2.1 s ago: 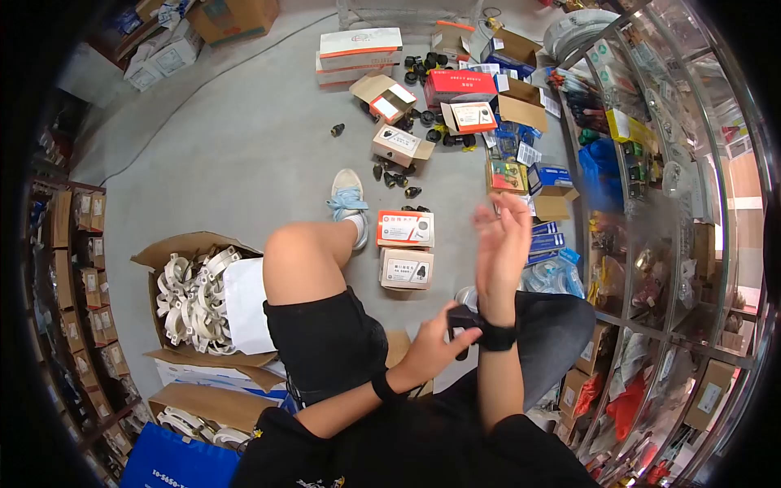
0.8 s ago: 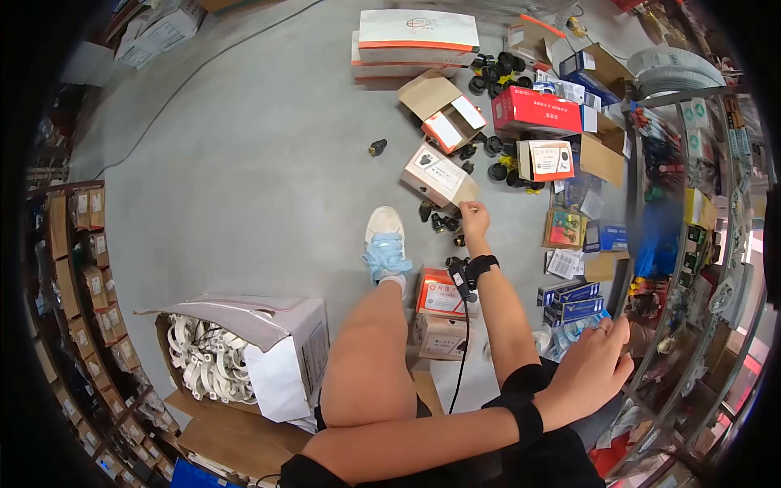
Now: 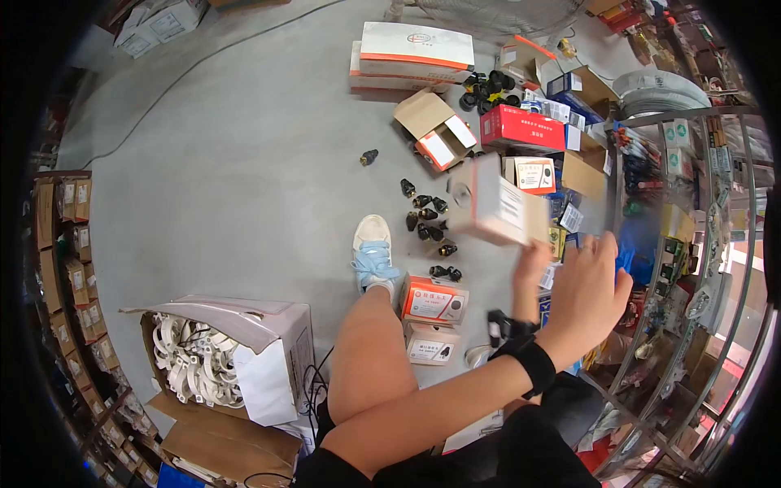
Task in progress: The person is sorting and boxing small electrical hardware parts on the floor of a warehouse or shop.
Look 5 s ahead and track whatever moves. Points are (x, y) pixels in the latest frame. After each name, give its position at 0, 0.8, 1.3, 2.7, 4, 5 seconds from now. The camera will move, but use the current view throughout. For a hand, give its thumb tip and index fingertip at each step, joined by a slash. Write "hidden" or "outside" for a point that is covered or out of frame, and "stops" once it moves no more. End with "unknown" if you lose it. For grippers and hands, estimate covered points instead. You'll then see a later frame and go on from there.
small cardboard box with white label: (495, 203) (600, 357) (602, 356) (597, 340) (569, 350) (555, 359)
left hand: (612, 266)/(603, 251) (609, 316)/(589, 287) (603, 320)/(582, 293) (594, 325)/(570, 303) (560, 296)/(555, 282) (545, 334)/(557, 328)
right hand: (547, 240)/(541, 237) (617, 317)/(634, 301) (566, 355)/(606, 328) (576, 342)/(608, 313) (595, 322)/(572, 313) (561, 328)/(555, 312)

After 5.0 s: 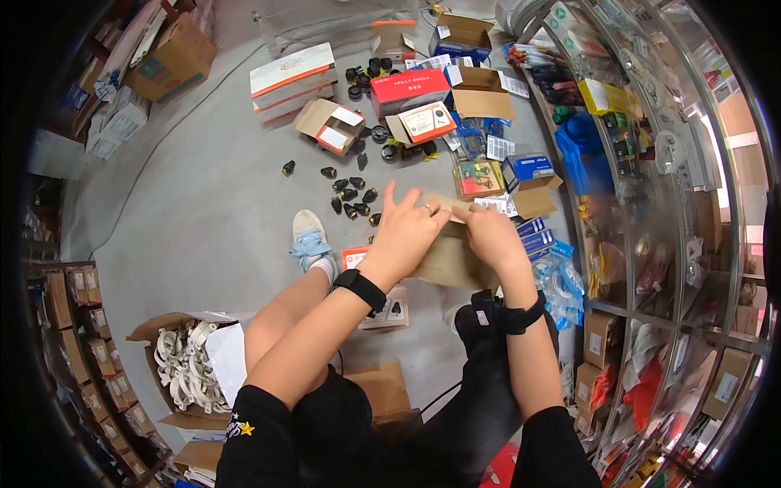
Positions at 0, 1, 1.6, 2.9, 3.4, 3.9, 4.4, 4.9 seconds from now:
small cardboard box with white label: (449, 246) (454, 220) (456, 199) (446, 221) (458, 224) (468, 188) (456, 193) (471, 193)
black plastic lamp socket: (388, 236) (388, 236) (388, 236) (388, 236) (388, 236) (388, 236) (390, 238) (404, 233)
left hand: (427, 226)/(440, 215) (421, 192)/(420, 188) (410, 186)/(387, 131) (414, 168)/(402, 152) (454, 197)/(445, 186) (454, 168)/(444, 166) (440, 182)/(433, 181) (445, 182)/(435, 180)
right hand: (468, 224)/(455, 211) (504, 183)/(507, 182) (507, 182)/(511, 182) (487, 193)/(484, 181) (502, 189)/(496, 181) (496, 205)/(493, 203) (398, 231)/(403, 228) (408, 232)/(412, 230)

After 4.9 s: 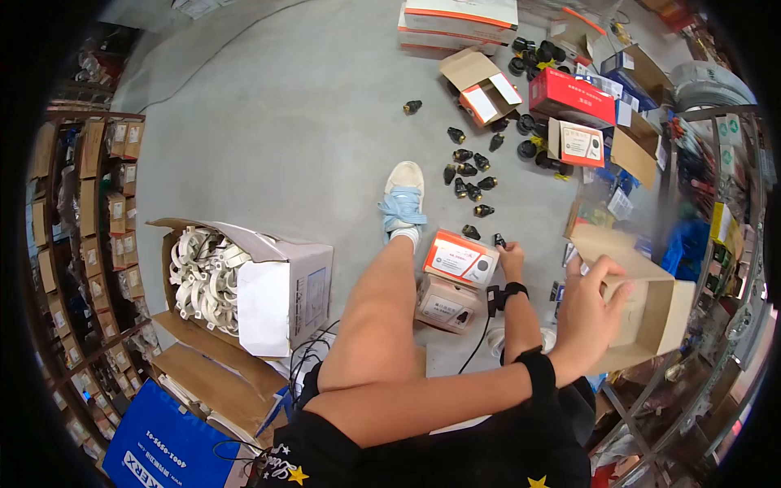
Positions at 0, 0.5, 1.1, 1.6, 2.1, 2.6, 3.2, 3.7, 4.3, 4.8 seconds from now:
small cardboard box with white label: (635, 307) (645, 281) (658, 312) (661, 312) (652, 276) (659, 286) (648, 301) (674, 276) (664, 274) (670, 298)
black plastic lamp socket: (499, 240) (542, 259) (683, 334) (675, 309) (664, 281) (648, 271) (627, 287) (679, 286) (682, 280) (687, 305)
black plastic lamp socket: (471, 232) (471, 232) (471, 232) (471, 232) (471, 232) (471, 232) (466, 230) (530, 272) (643, 301) (645, 304)
left hand: (619, 277)/(610, 266) (631, 242)/(621, 234) (635, 253)/(637, 259) (646, 272)/(645, 261) (647, 242)/(636, 221) (658, 271)/(646, 243) (643, 282)/(631, 253) (654, 228)/(643, 202) (654, 231)/(648, 214) (657, 255)/(657, 244)
right hand: (499, 237)/(503, 235) (682, 297)/(683, 287) (631, 300)/(651, 283) (627, 294)/(645, 283) (692, 318)/(693, 312) (478, 228)/(480, 225) (464, 220)/(472, 218) (517, 277)/(532, 257) (623, 304)/(648, 279) (637, 314)/(656, 294)

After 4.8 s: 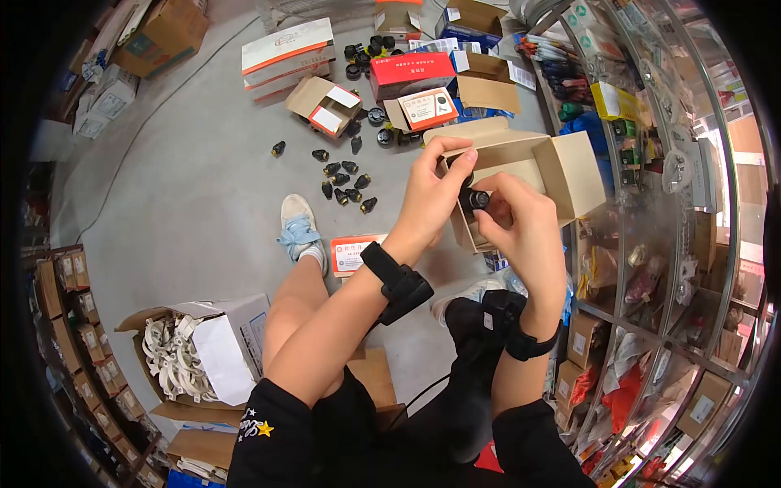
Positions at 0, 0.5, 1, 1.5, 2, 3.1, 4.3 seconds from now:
small cardboard box with white label: (519, 181) (509, 185) (487, 172) (482, 169) (481, 199) (483, 161) (474, 179)
black plastic lamp socket: (456, 166) (442, 169) (427, 155) (428, 155) (450, 187) (415, 148) (424, 161)
black plastic lamp socket: (475, 199) (446, 203) (428, 197) hidden hidden (430, 185) (435, 199)
black plastic lamp socket: (367, 205) (367, 205) (367, 205) (367, 205) (367, 206) (628, 210) (410, 227)
left hand: (471, 151)/(472, 143) (463, 157)/(458, 144) (452, 145)/(441, 127) (462, 152)/(444, 135) (467, 183)/(442, 160) (427, 122)/(425, 117) (441, 140)/(429, 137)
right hand: (481, 212)/(486, 184) (455, 212)/(465, 192) (459, 203)/(464, 188) (444, 181)/(442, 173) (369, 208)/(369, 198) (609, 212)/(639, 180) (442, 242)/(433, 219)

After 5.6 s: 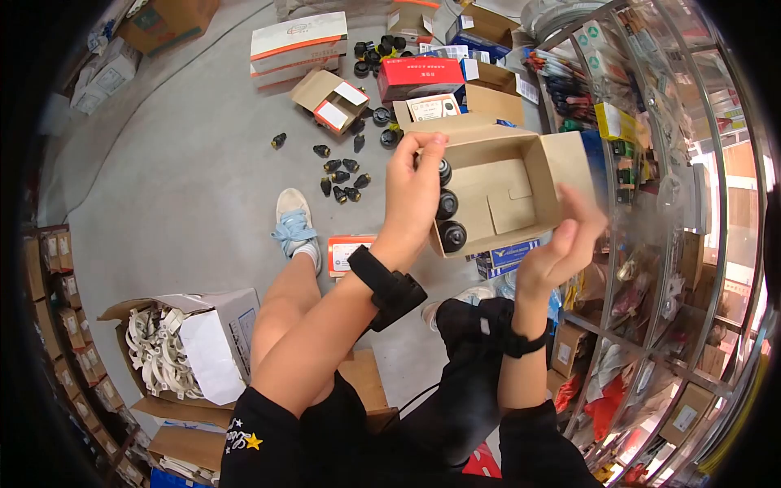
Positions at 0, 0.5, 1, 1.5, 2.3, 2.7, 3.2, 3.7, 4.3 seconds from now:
small cardboard box with white label: (494, 190) (507, 205) (508, 222) (478, 218) (489, 212) (495, 168) (504, 225) (520, 225) (496, 206)
black plastic lamp socket: (441, 172) (448, 197) hidden hidden hidden (430, 160) (460, 195) (472, 203) (440, 182)
black plastic lamp socket: (444, 204) (453, 227) (464, 244) (446, 245) (455, 239) (444, 194) (456, 226) (468, 231) (449, 219)
black plastic lamp socket: (451, 235) (463, 258) (463, 279) (445, 279) (454, 273) (454, 227) (454, 256) (468, 261) (451, 248)
black plastic lamp socket: (353, 194) (353, 194) (353, 194) (350, 192) (365, 210) (416, 214) (640, 246) (499, 202) (473, 178)
left hand: (432, 134)/(447, 139) (456, 168)/(469, 171) (464, 168)/(468, 177) (429, 169)/(437, 179) (430, 163)/(434, 174) (415, 122)/(424, 135) (470, 162)/(470, 171) (490, 177)/(485, 177) (474, 171)/(458, 153)
right hand: (568, 205)/(567, 178) (532, 184)/(509, 171) (391, 223)/(390, 213) (354, 198)/(354, 182) (359, 202)/(367, 200) (511, 177)/(502, 166) (590, 220)/(624, 200) (497, 216)/(510, 194) (478, 187)/(495, 171)

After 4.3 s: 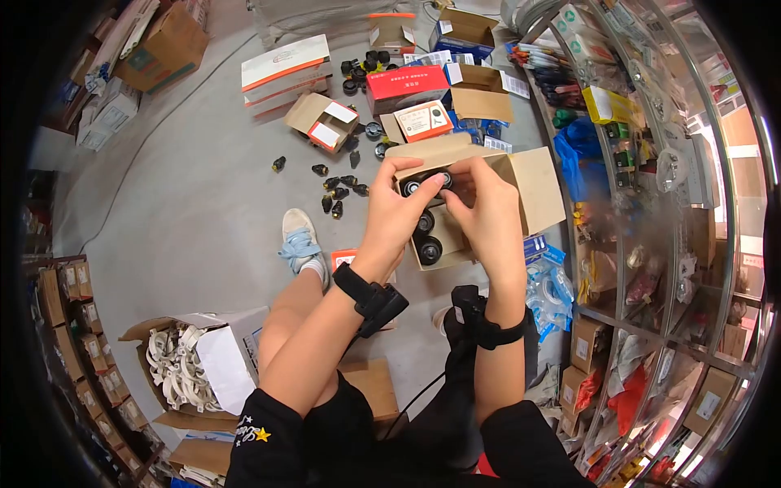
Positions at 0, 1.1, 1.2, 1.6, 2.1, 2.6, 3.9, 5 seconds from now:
small cardboard box with white label: (470, 205) (459, 187) (457, 187) (460, 183) (459, 196) (437, 202) (453, 221) (447, 267)
black plastic lamp socket: (411, 188) (397, 179) (395, 179) (395, 175) (418, 197) (404, 205) hidden hidden
black plastic lamp socket: (423, 222) (416, 213) (414, 213) (414, 209) hidden hidden (404, 240) (394, 277)
black plastic lamp socket: (428, 250) (422, 242) (420, 241) (422, 238) (440, 256) (418, 267) (415, 266) (398, 306)
black plastic lamp socket: (439, 181) (429, 174) (427, 173) (424, 168) (429, 187) (416, 194) (417, 203) (419, 242)
black plastic lamp socket: (337, 210) (337, 210) (337, 210) (337, 210) (337, 210) (335, 207) hidden (511, 323)
left hand: (442, 173)/(427, 158) (430, 160)/(409, 143) (430, 162)/(406, 143) (425, 154)/(401, 140) (448, 176)/(420, 171) (423, 185)/(395, 177) (418, 187)/(394, 174) (428, 235)/(408, 210)
right hand: (448, 188)/(463, 171) (523, 165)/(492, 167) (521, 165)/(490, 166) (550, 164)/(504, 155) (349, 210)/(352, 195) (333, 219)/(328, 205) (593, 277)/(604, 259) (483, 304)/(514, 263)

